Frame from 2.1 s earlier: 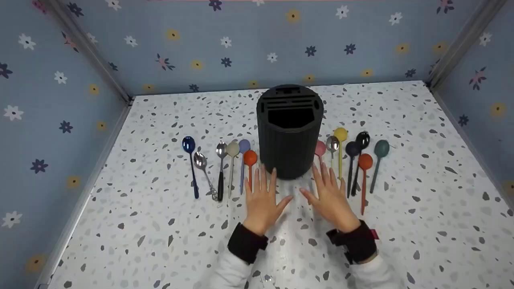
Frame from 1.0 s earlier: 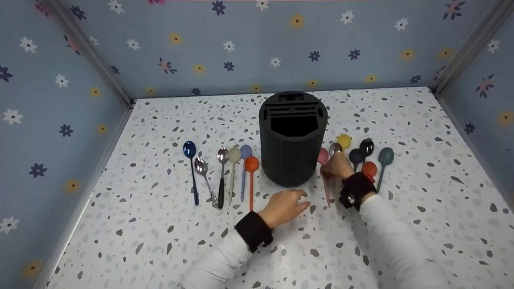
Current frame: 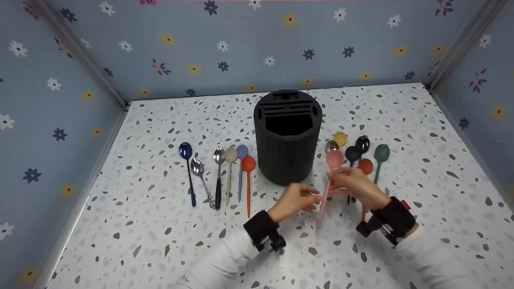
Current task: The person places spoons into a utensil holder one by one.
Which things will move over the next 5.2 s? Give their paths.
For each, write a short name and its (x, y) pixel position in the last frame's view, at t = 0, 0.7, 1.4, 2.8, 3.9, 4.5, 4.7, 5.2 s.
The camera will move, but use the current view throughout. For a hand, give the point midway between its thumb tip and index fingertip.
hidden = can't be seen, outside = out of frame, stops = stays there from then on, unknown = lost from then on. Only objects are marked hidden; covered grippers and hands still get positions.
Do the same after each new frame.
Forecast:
pink plastic spoon: (329, 181) (326, 177) (327, 124) (314, 87) (295, 133) stops
left hand: (315, 193) (316, 194) (314, 144) (301, 103) (294, 108) (289, 124) (291, 142) (293, 173)
right hand: (323, 173) (321, 166) (324, 112) (308, 78) (327, 101) (331, 122) (330, 132) (329, 149)

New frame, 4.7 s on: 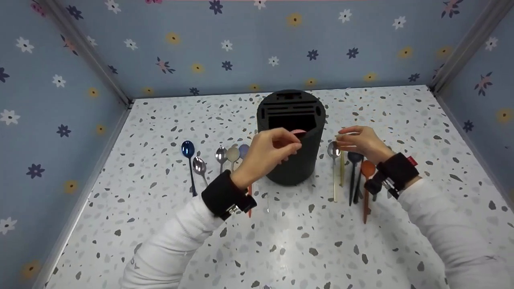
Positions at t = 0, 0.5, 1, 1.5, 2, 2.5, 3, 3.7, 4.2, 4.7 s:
steel spoon with cream handle: (334, 169) (334, 169) (334, 169) (333, 168) (330, 169) (329, 170) (325, 178) (321, 182) (329, 163) (333, 132)
left hand: (294, 142) (296, 173) (293, 182) (298, 193) (302, 197) (302, 197) (304, 195) (313, 196) (321, 180) (322, 152)
right hand: (333, 132) (332, 150) (329, 156) (331, 160) (326, 163) (322, 163) (318, 170) (315, 173) (323, 152) (327, 122)

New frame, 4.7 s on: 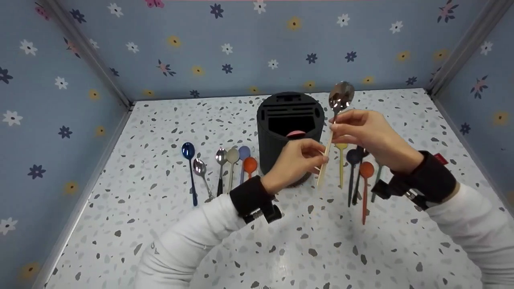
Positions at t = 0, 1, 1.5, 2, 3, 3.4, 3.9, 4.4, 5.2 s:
steel spoon with cream handle: (332, 132) (324, 66) (307, 79) (303, 88) (300, 110) (302, 126) stops
left hand: (321, 152) (311, 92) (297, 95) (295, 101) (290, 99) (277, 101) (269, 118) (265, 142) (279, 173)
right hand: (326, 123) (320, 61) (303, 69) (298, 78) (297, 96) (325, 96) (342, 110) (341, 129) (335, 150)

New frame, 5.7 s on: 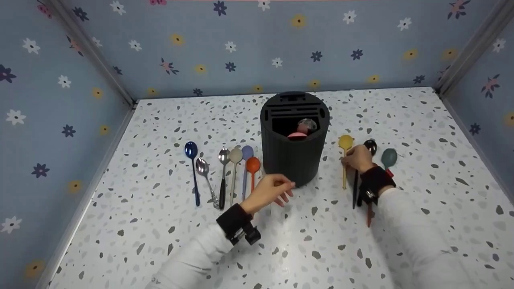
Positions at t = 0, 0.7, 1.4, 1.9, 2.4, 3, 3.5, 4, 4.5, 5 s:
yellow plastic spoon: (345, 160) (342, 165) (336, 177) (330, 185) (332, 178) (341, 161) (346, 131) (342, 96) (339, 64) (327, 56)
left hand: (289, 183) (297, 190) (309, 198) (318, 200) (320, 195) (329, 180) (330, 155) (326, 125) (321, 94) (310, 86)
right hand: (338, 155) (333, 161) (328, 172) (324, 178) (326, 173) (334, 156) (338, 125) (335, 93) (332, 62) (321, 53)

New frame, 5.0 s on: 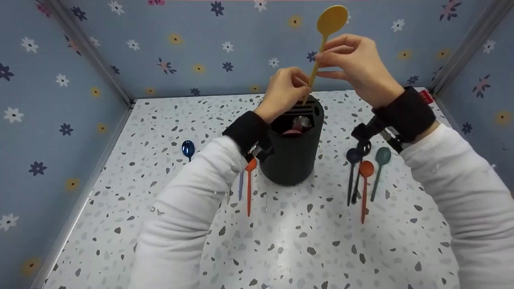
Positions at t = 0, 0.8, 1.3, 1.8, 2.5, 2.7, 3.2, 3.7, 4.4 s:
yellow plastic spoon: (320, 55) (308, 79) (307, 86) (292, 110) stops
left hand: (305, 84) (299, 94) (299, 95) (287, 97) (276, 123) (273, 134) (270, 157) (277, 166) (289, 182)
right hand: (314, 52) (303, 72) (304, 83) (328, 96) (343, 126) (345, 136) (347, 152) (347, 160) (343, 165)

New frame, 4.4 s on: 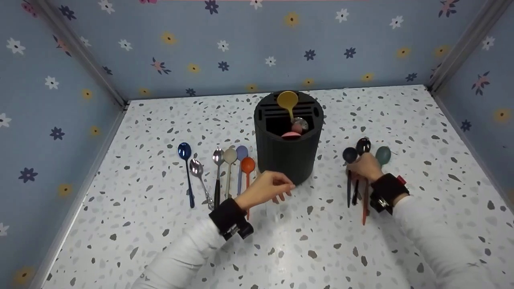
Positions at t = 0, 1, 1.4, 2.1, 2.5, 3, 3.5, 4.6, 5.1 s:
dark navy plastic spoon: (349, 174) (337, 179) (330, 182) (324, 187) (326, 181) (330, 171) (333, 154) (336, 87) (334, 67)
left hand: (288, 185) (306, 195) (311, 198) (314, 198) (315, 194) (317, 185) (319, 168) (321, 104) (318, 87)
right hand: (343, 165) (331, 169) (325, 174) (320, 174) (324, 171) (325, 158) (329, 138) (333, 69) (332, 53)

